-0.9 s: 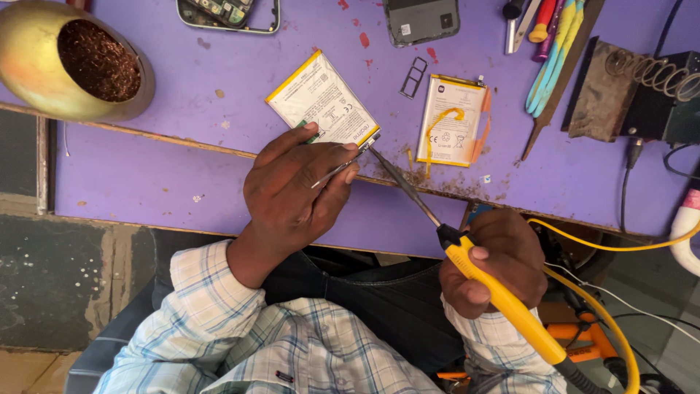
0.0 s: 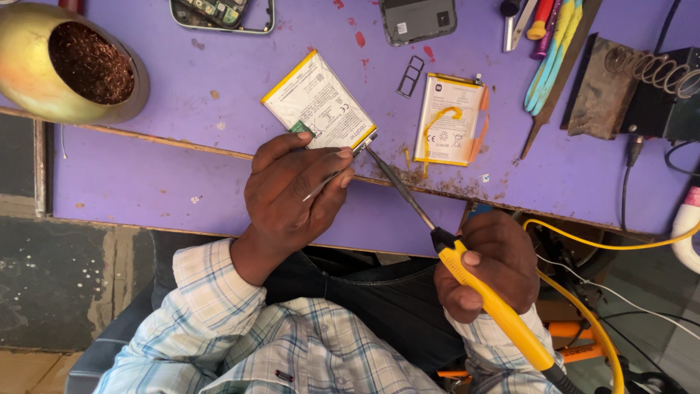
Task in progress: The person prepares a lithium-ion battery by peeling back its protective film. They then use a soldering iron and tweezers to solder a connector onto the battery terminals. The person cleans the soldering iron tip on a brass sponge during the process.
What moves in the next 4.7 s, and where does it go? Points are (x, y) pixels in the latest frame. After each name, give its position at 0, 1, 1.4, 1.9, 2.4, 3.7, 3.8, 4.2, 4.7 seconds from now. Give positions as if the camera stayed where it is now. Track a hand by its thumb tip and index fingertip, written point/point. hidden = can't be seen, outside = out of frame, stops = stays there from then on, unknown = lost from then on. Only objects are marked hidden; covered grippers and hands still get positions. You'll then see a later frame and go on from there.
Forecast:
thin metal tweezers: (327, 180) (325, 189) (325, 183) (332, 194) (334, 198) (330, 190) (330, 193) (329, 192) (324, 187)
left hand: (350, 168)/(345, 159) (349, 176)/(343, 165) (348, 170)/(342, 162) (353, 176)/(347, 172) (355, 177)/(349, 175) (350, 177)/(344, 172) (351, 178)/(346, 173) (351, 178)/(345, 173) (347, 174)/(342, 165)
right hand: (464, 300)/(471, 257) (471, 293)/(478, 251) (472, 288)/(480, 251) (472, 297)/(481, 254) (468, 286)/(480, 250) (468, 295)/(474, 253) (471, 294)/(476, 252) (478, 290)/(478, 251) (482, 292)/(479, 251)

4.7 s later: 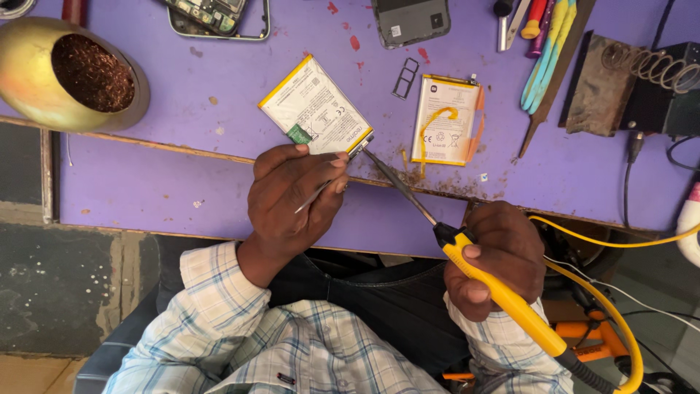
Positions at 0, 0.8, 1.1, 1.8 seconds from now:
left hand: (344, 175)/(338, 166) (339, 181)/(330, 177) (347, 190)/(339, 187) (347, 179)/(339, 175)
right hand: (479, 290)/(476, 249) (469, 246)/(478, 240) (473, 246)/(481, 240) (477, 272)/(486, 254)

